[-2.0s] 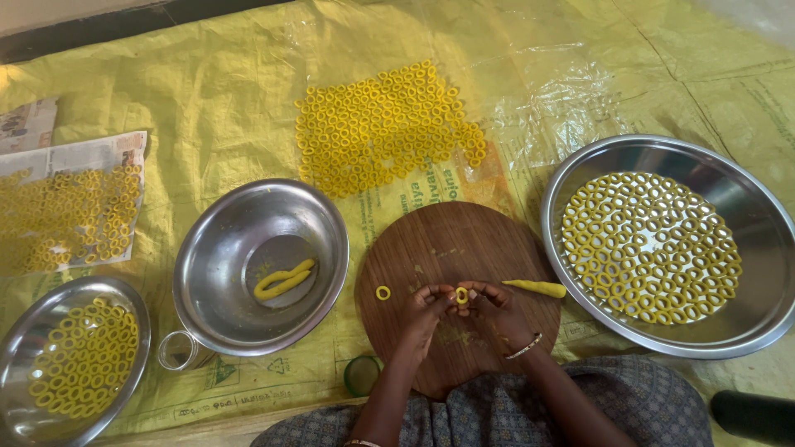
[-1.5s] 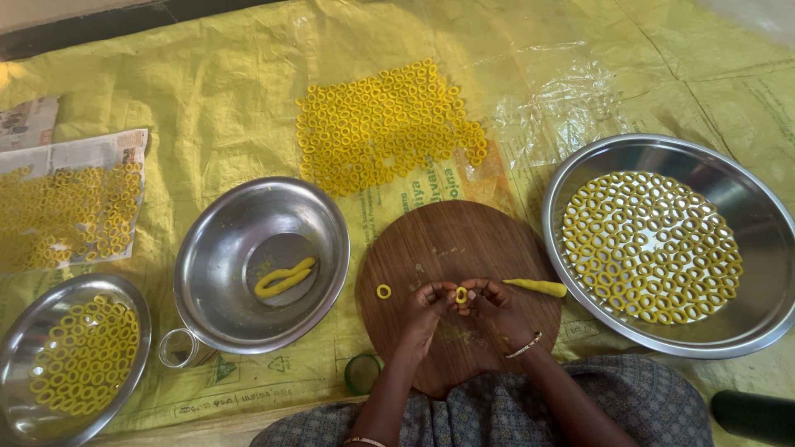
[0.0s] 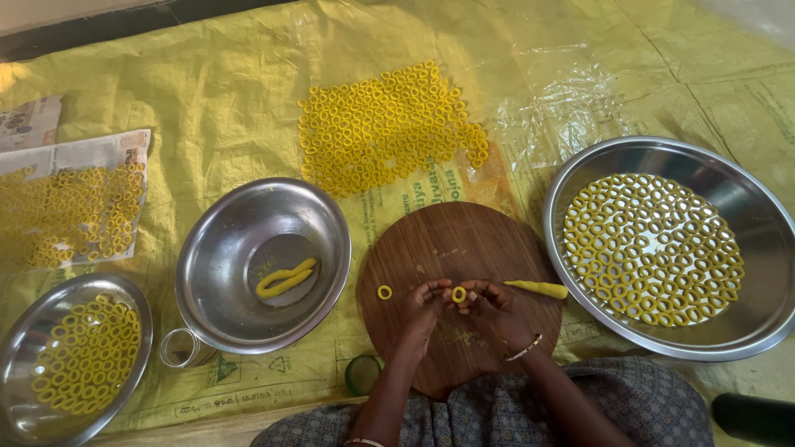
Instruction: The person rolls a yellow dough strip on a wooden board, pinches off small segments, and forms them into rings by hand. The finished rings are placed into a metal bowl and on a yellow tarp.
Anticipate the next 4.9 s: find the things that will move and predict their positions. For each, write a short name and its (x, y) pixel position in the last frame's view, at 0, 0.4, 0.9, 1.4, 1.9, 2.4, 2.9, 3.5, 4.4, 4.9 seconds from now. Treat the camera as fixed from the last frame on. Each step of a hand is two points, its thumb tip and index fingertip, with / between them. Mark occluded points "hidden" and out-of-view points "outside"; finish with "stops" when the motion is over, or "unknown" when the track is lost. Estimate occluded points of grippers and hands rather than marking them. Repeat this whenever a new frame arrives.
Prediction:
yellow dough strip: (539, 288) (539, 288) (539, 288) (539, 288) (519, 295) (483, 297) (478, 246) (472, 308) (468, 287) (463, 321)
yellow dough ring: (458, 294) (458, 293) (460, 295) (398, 312) hidden hidden hidden hidden hidden hidden
left hand: (452, 290)/(452, 283) (454, 293)/(450, 283) (455, 295)/(453, 287) (391, 311)/(391, 306) (387, 312)/(389, 301) (402, 298)/(402, 281) (415, 294)/(418, 287) (423, 304)/(417, 291) (408, 318)/(411, 297) (410, 314)/(414, 299)
right hand: (470, 295)/(462, 286) (468, 296)/(464, 283) (468, 297)/(462, 292) (515, 271)/(512, 265) (519, 291)/(522, 275) (480, 308)/(478, 292) (460, 238)/(460, 205) (493, 311)/(491, 284) (453, 312)/(452, 279) (454, 351)/(450, 310)

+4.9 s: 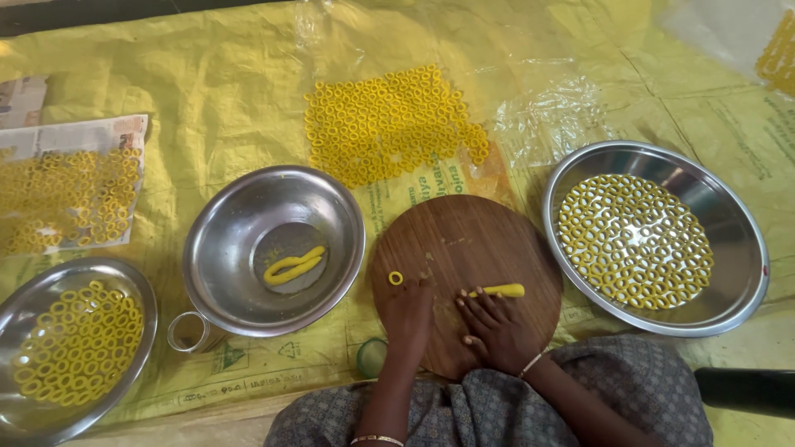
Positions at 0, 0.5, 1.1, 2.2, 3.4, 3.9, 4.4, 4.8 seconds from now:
yellow dough strip: (497, 291) (501, 277) (504, 283) hidden (498, 306) (485, 305) (500, 267) (499, 274)
left hand: (419, 302)/(422, 288) (419, 305)/(421, 293) (417, 308)/(420, 294) (499, 355)/(500, 359) (445, 339)/(432, 334) (449, 355)/(432, 322) (454, 362)/(447, 349) (454, 357)/(448, 346)
right hand: (462, 336)/(459, 296) (452, 310)/(450, 273) (524, 272)/(517, 257) (461, 250)/(471, 222) (456, 324)/(460, 285) (496, 311)/(492, 292) (469, 304)/(463, 272) (468, 316)/(463, 280)

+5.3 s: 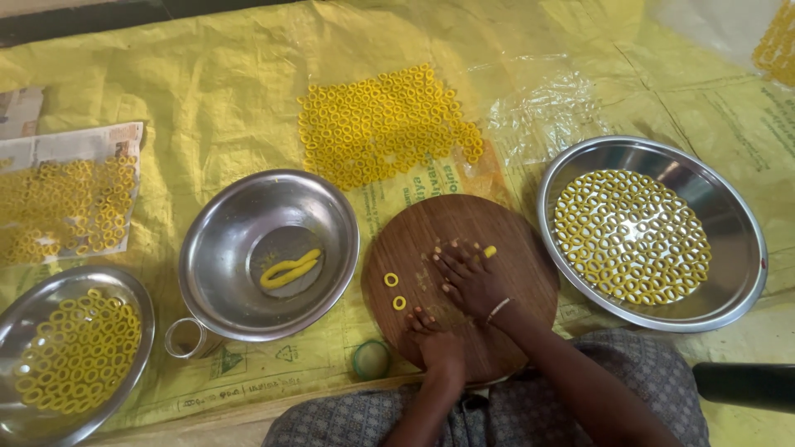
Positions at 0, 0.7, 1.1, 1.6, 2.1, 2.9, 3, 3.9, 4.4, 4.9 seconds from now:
yellow dough strip: (484, 253) (486, 273) (484, 266) (485, 270) (488, 277) (484, 266) (488, 277) (486, 267) (487, 275) (489, 277)
right hand: (445, 287)/(438, 256) (459, 319)/(450, 284) (451, 303)/(442, 271) (457, 308)/(451, 275) (463, 315)/(458, 281) (455, 295)/(452, 263) (463, 314)/(458, 280) (462, 289)/(460, 258) (466, 302)/(463, 270) (473, 312)/(470, 279)

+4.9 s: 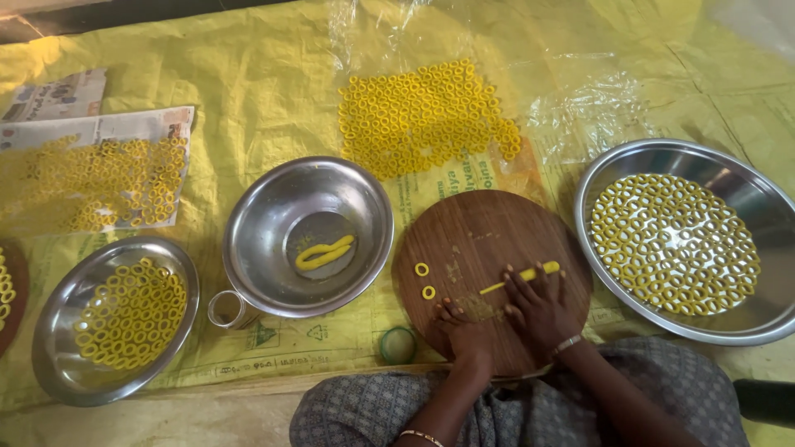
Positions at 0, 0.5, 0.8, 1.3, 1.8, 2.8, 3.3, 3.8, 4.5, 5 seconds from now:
yellow dough strip: (525, 276) (532, 281) (527, 265) (527, 261) (530, 266) (537, 280) (540, 283) (538, 280) (537, 279) (535, 264)
right hand: (507, 310)/(506, 276) (517, 320)/(517, 284) (506, 287)/(507, 253) (507, 275)/(507, 244) (514, 284)/(514, 253) (529, 311)/(532, 276) (533, 316)/(539, 278) (530, 312)/(538, 272) (536, 313)/(544, 274) (567, 266)/(564, 253)

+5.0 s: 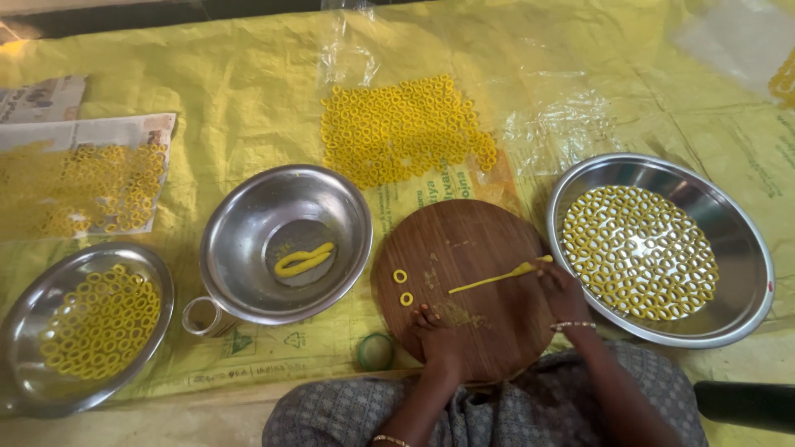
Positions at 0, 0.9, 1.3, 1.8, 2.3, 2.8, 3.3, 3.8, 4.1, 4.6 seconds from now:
yellow dough strip: (509, 273) (504, 277) (502, 277) (507, 274) (512, 274) (516, 275) (521, 272) (528, 268) stops
left hand: (455, 346)/(442, 323) (470, 289)/(465, 291) (469, 283)/(466, 289) (471, 282)/(468, 283) (474, 281)/(472, 283) (476, 281)/(474, 286) (478, 286)/(475, 287) (486, 288)/(479, 273) (480, 288)/(478, 274) (468, 294)/(467, 288)
right hand: (539, 275)/(536, 262) (482, 309)/(482, 297) (489, 303)/(484, 297) (496, 294)/(489, 285) (494, 293)/(487, 288) (491, 294)/(486, 287) (498, 286)/(496, 281) (500, 290)/(491, 277) (493, 293)/(488, 281) (488, 296)/(484, 287)

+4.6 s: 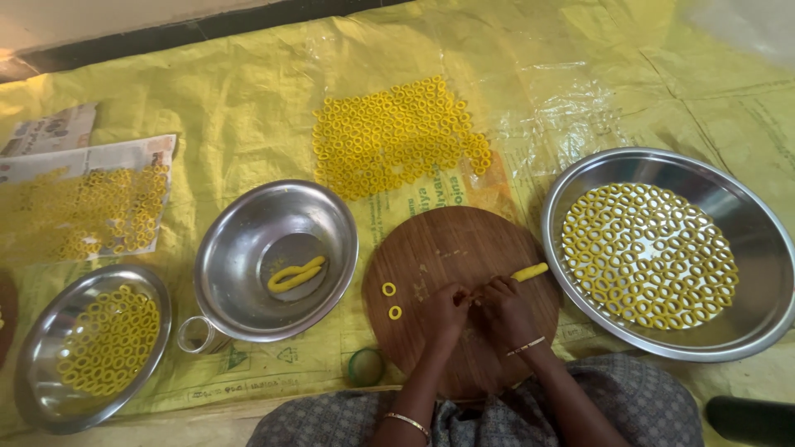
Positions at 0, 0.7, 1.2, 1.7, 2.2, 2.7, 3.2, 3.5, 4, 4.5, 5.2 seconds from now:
yellow dough ring: hidden (448, 301) (465, 308) stops
left hand: (466, 301)/(465, 294) (445, 293)/(448, 294) (461, 303)/(464, 301) (460, 298)/(463, 296) (459, 297)/(460, 291) (459, 301)/(458, 290) (460, 297)/(461, 294) stops

